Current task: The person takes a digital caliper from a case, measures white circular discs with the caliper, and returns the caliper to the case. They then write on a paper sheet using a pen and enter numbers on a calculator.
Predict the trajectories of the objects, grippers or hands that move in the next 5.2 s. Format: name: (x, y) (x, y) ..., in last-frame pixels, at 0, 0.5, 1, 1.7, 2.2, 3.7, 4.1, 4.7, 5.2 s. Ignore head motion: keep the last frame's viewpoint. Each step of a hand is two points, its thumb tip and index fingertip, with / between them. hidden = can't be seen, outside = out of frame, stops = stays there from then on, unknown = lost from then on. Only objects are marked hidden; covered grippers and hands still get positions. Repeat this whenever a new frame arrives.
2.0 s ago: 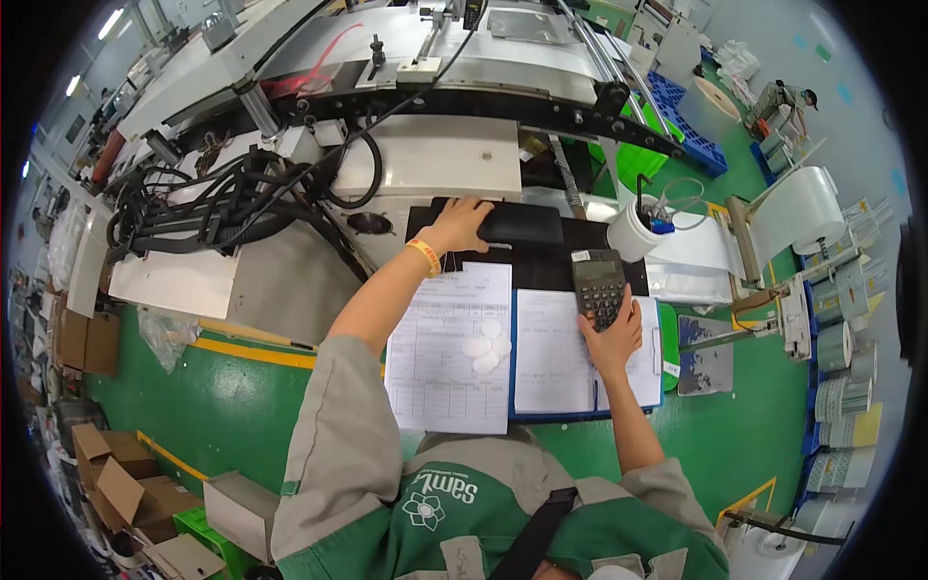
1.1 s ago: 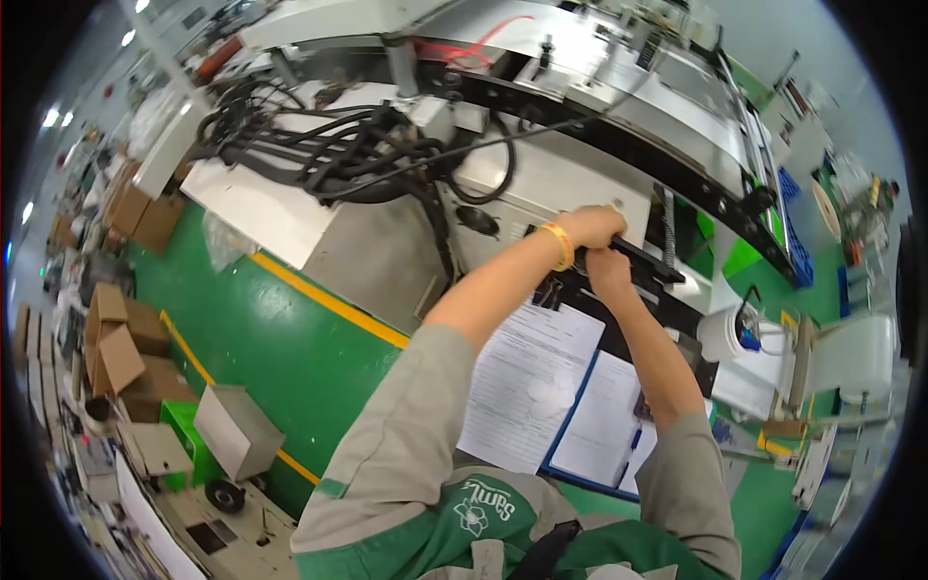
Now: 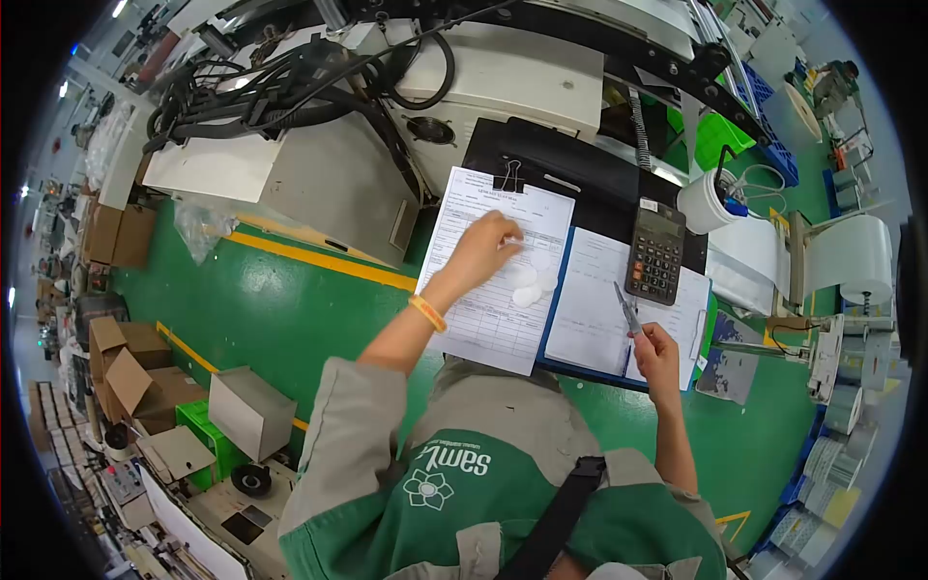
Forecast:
digital caliper: (628, 312) (597, 284) (539, 286) (539, 292) (542, 291) (546, 303) (558, 306) (603, 316) (558, 297)
left hand: (518, 250)/(516, 239) (510, 275)/(498, 271) (504, 289)/(502, 281) (499, 285)/(498, 272) (503, 287)/(500, 272) (509, 299)/(497, 303) (506, 291)/(508, 297) (516, 282)/(511, 263) (523, 288)/(511, 281)
right hand: (636, 336)/(632, 339) (603, 312)/(594, 318) (547, 328)/(557, 298) (542, 332)/(556, 298) (545, 332)/(563, 295) (546, 341)/(562, 312) (558, 342)/(576, 311) (598, 345)/(616, 333) (560, 335)/(576, 311)

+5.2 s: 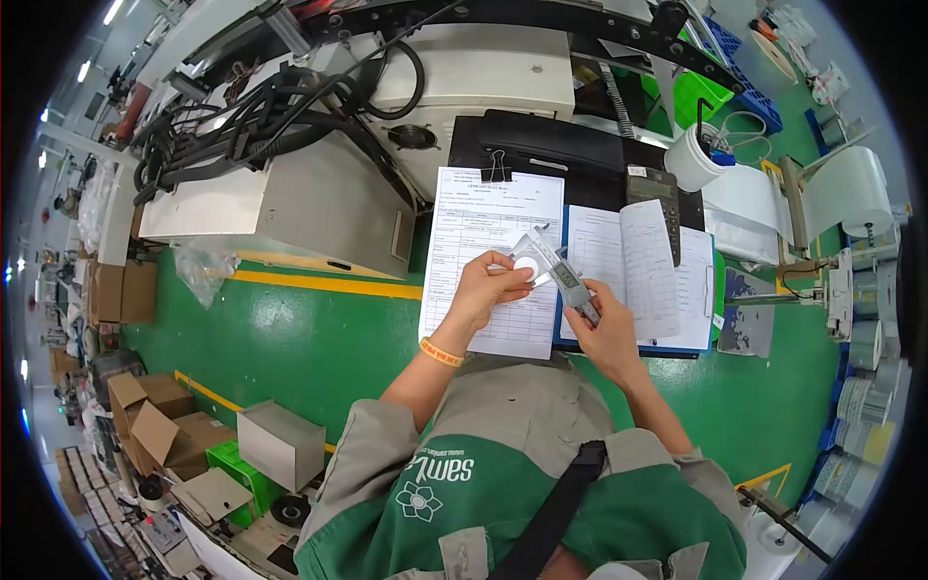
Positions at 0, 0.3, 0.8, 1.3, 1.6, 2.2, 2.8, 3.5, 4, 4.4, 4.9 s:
digital caliper: (563, 274) (563, 272) (573, 271) (621, 269) (610, 269) (570, 260) (576, 263) (628, 276) (570, 285) stops
white circular disc: hidden hidden hidden hidden (521, 236) (535, 250) (538, 253) hidden hidden hidden hidden
left hand: (527, 271)/(514, 267) (530, 272)/(515, 266) (500, 249)/(499, 247) (512, 246)/(504, 228) (521, 241)/(509, 239) (535, 257)/(524, 265) (541, 259)/(534, 266) (532, 286)/(523, 267) (524, 273)/(518, 268) (532, 276)/(525, 269) (535, 277)/(526, 269)
right hand: (571, 311)/(583, 285) (571, 309)/(583, 281) (580, 308)/(594, 275) (621, 302)/(640, 280) (608, 298)/(626, 286) (576, 299)/(588, 272) (581, 298)/(595, 265) (625, 306)/(640, 297) (575, 321)/(587, 295) (575, 318)/(587, 294) (579, 316)/(588, 288)

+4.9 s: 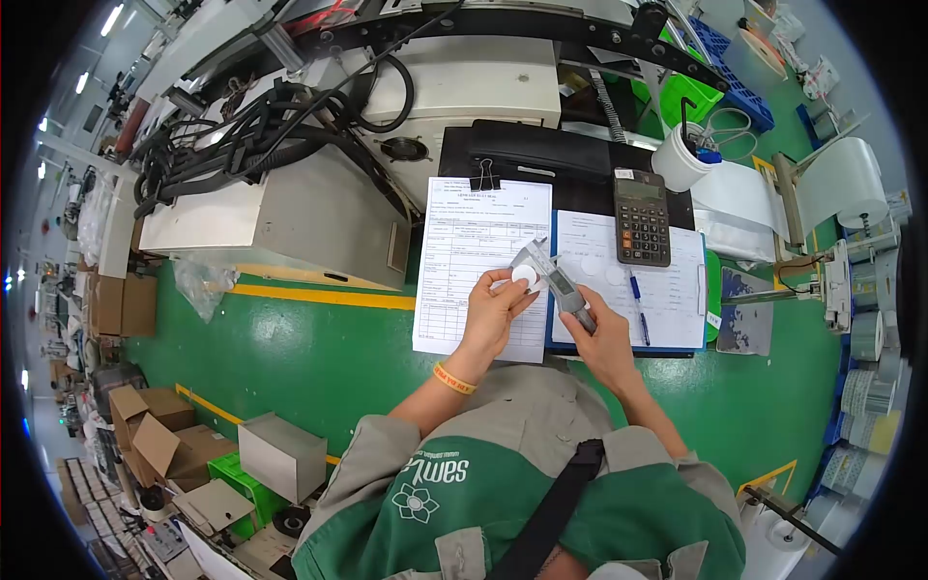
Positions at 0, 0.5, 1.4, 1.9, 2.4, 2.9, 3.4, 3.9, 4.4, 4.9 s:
digital caliper: (560, 283) (583, 279) (592, 269) (564, 266) (570, 267) (595, 272) (578, 280) (551, 281) (559, 279) (560, 284)
white circular disc: (523, 275) (547, 273) hidden hidden hidden hidden hidden hidden hidden hidden
white circular disc: hidden hidden (531, 246) (527, 258) (533, 262) (561, 267) hidden hidden hidden hidden
left hand: (523, 281)/(515, 274) (499, 266)/(501, 264) (531, 249)/(521, 244) (527, 262)/(516, 262) (534, 265)/(525, 264) (502, 272)/(497, 261) (516, 275)/(505, 268) (520, 273)/(513, 273) (523, 270)/(523, 268) (526, 282)/(514, 272)
right hand: (567, 318)/(576, 290) (588, 316)/(600, 286) (594, 306)/(608, 285) (571, 303)/(582, 276) (577, 304)/(590, 276) (596, 306)/(613, 284) (582, 313)/(595, 293) (559, 315)/(569, 290) (565, 315)/(578, 287) (566, 318)/(577, 290)

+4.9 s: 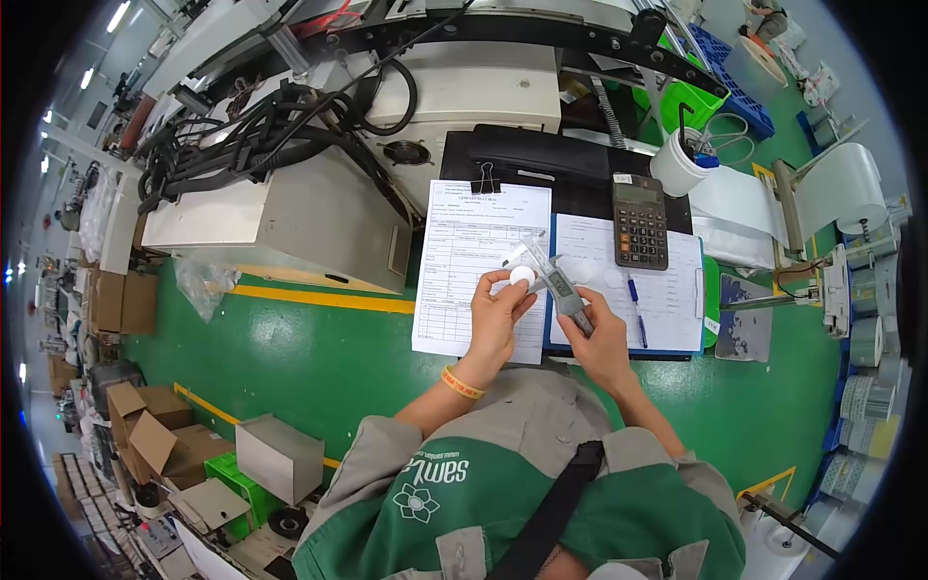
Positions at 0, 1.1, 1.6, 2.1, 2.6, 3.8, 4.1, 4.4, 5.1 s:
digital caliper: (558, 284) (563, 282) (581, 287) (609, 278) (631, 284) (571, 272) (564, 273) (569, 272) (629, 280)
white circular disc: (522, 277) (526, 278) (537, 284) (542, 278) hidden hidden hidden hidden hidden
left hand: (525, 282)/(513, 273) (504, 273)/(505, 267) (533, 283)/(525, 279) (542, 285)/(536, 271) (554, 272)/(547, 259) (532, 268)/(528, 267) (532, 271)/(529, 270) (535, 271)/(532, 270) (551, 295)/(549, 288)
right hand: (563, 318)/(575, 290) (568, 318)/(583, 283) (579, 316)/(597, 298) (606, 310)/(624, 298) (624, 314)/(641, 305) (573, 308)/(586, 287) (566, 307)/(580, 284) (571, 307)/(584, 280) (625, 307)/(641, 295)

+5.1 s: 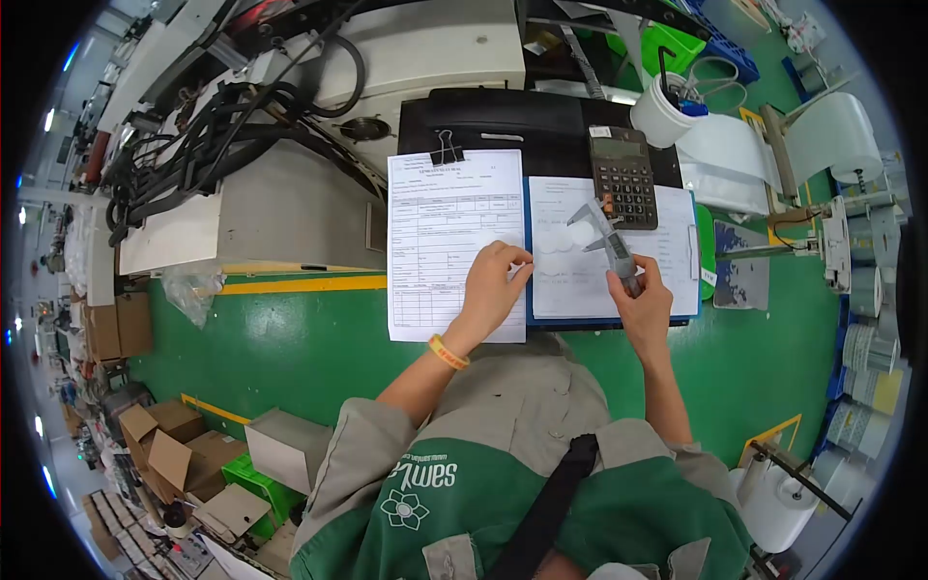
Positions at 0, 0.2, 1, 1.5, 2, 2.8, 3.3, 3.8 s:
digital caliper: (615, 246) (624, 255) (565, 216) (559, 206) (564, 205) (560, 210) (554, 213) (550, 215)
white circular disc: hidden hidden (209, 191) (174, 205) (183, 194) (191, 217) (242, 207) (272, 209)
left hand: (528, 270)/(526, 262) (551, 272)/(538, 256) (183, 240)/(163, 241) (149, 254)/(128, 246) (154, 243)/(150, 243) (173, 275)/(169, 284) (204, 261)/(190, 242) (235, 255)/(217, 229)
right hand: (612, 278)/(629, 262) (619, 284)/(636, 276) (571, 247)/(586, 231) (569, 240)/(584, 225) (573, 240)/(587, 225) (566, 246)/(581, 231) (561, 246)/(574, 235) (559, 247)/(571, 237)

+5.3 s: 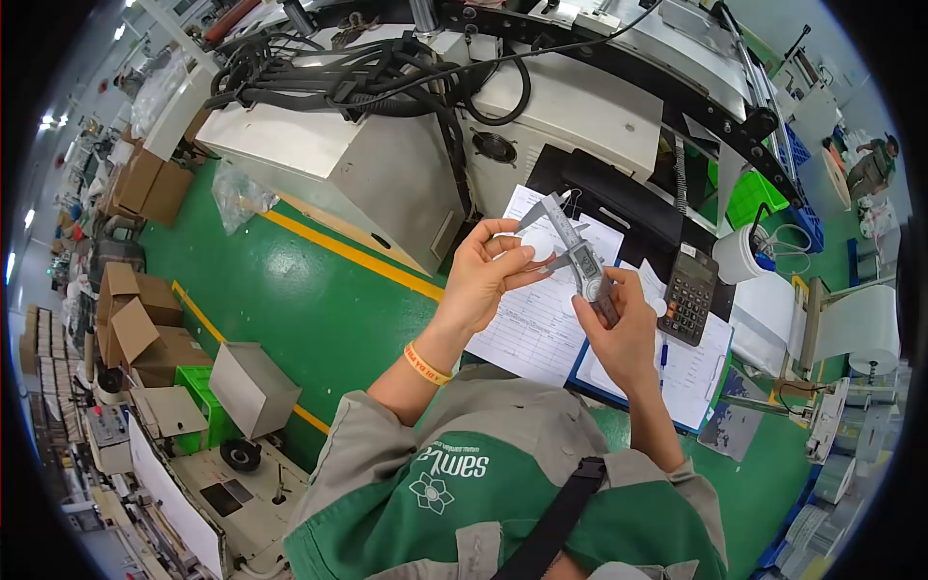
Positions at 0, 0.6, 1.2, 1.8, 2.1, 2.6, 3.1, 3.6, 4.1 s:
digital caliper: (583, 260) (585, 264) (594, 272) (636, 294) (638, 309) (628, 306) (610, 302) (614, 305) (618, 309)
white circular disc: (538, 245) (541, 250) (548, 256) (601, 277) (602, 289) hidden hidden hidden hidden
left hand: (527, 249)/(519, 226) (533, 256)/(527, 233) (531, 259)/(525, 236) (549, 298)/(547, 283) (569, 299)/(563, 285) (558, 289)/(549, 290) (569, 290)/(563, 295) (573, 295)/(566, 301) (549, 271)/(550, 272)
right hand: (580, 302)/(601, 277) (586, 309)/(606, 274) (593, 315)/(616, 279) (629, 322)/(648, 309) (631, 333)/(648, 326) (620, 335)/(638, 323) (605, 342)/(624, 317) (610, 344)/(630, 317) (611, 345)/(635, 315)

